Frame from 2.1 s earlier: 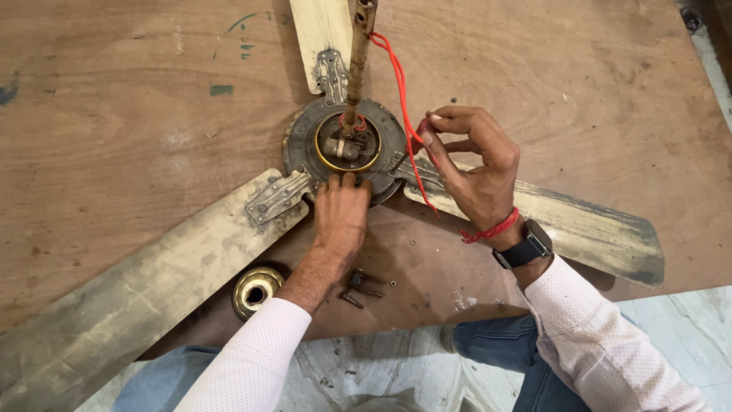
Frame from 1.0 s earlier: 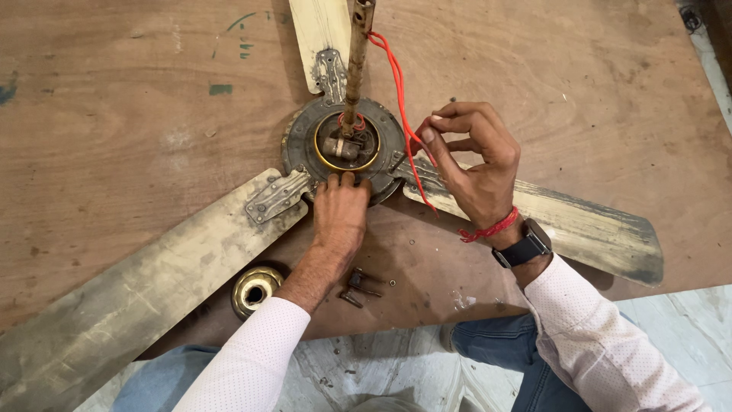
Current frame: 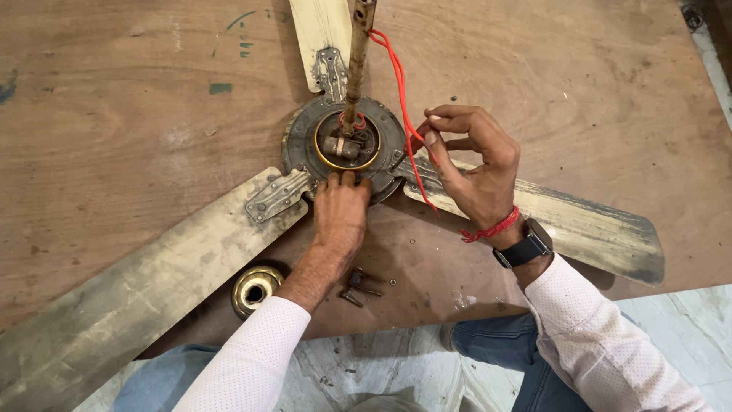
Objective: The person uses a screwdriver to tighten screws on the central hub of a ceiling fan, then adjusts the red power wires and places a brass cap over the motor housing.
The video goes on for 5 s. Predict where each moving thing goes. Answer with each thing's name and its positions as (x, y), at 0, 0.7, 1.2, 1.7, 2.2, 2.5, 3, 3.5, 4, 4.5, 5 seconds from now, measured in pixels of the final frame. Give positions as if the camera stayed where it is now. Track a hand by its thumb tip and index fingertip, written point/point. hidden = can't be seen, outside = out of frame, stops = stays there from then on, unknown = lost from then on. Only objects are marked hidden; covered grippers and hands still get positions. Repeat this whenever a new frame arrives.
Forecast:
left hand: (352, 202)/(360, 186) (354, 202)/(361, 188) (352, 203)/(360, 187) (356, 200)/(361, 187) (352, 203)/(360, 186) (351, 202)/(359, 187) (350, 205)/(359, 187) (350, 202)/(358, 184) (346, 202)/(352, 182) (345, 201)/(351, 173) (342, 203)/(352, 174)
right hand: (428, 131)/(433, 121) (425, 132)/(437, 118) (427, 132)/(434, 118) (425, 132)/(435, 120) (426, 131)/(433, 118) (423, 132)/(432, 120) (423, 130)/(433, 121) (418, 135)/(429, 125) stops

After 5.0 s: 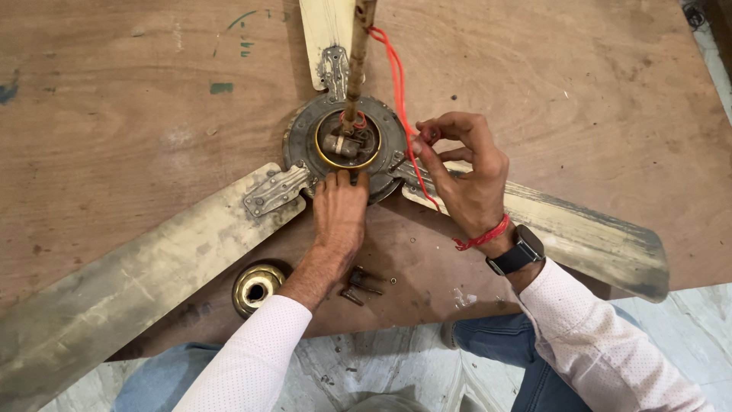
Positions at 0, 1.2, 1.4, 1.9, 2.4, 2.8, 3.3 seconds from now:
red-handled screwdriver: (422, 141) (386, 270) (389, 281) (432, 341) outside stops
brass dome cap: (258, 290) (258, 290) (258, 290) (257, 297) (249, 291) (292, 279) (352, 265)
three-blade ceiling fan with red wires: (347, 144) (338, 164) stops
left hand: (347, 205)/(357, 177) (331, 191)/(330, 176) (323, 205)/(308, 187) (281, 303)/(260, 249) (258, 304)/(249, 247) (309, 282)/(275, 218) (313, 237)/(286, 196)
right hand: (418, 140)/(439, 119) (373, 245)/(367, 228) (372, 237)/(366, 227) (352, 246)/(349, 231) (320, 293)/(306, 259) (301, 321)/(286, 236) (351, 245)/(350, 191)

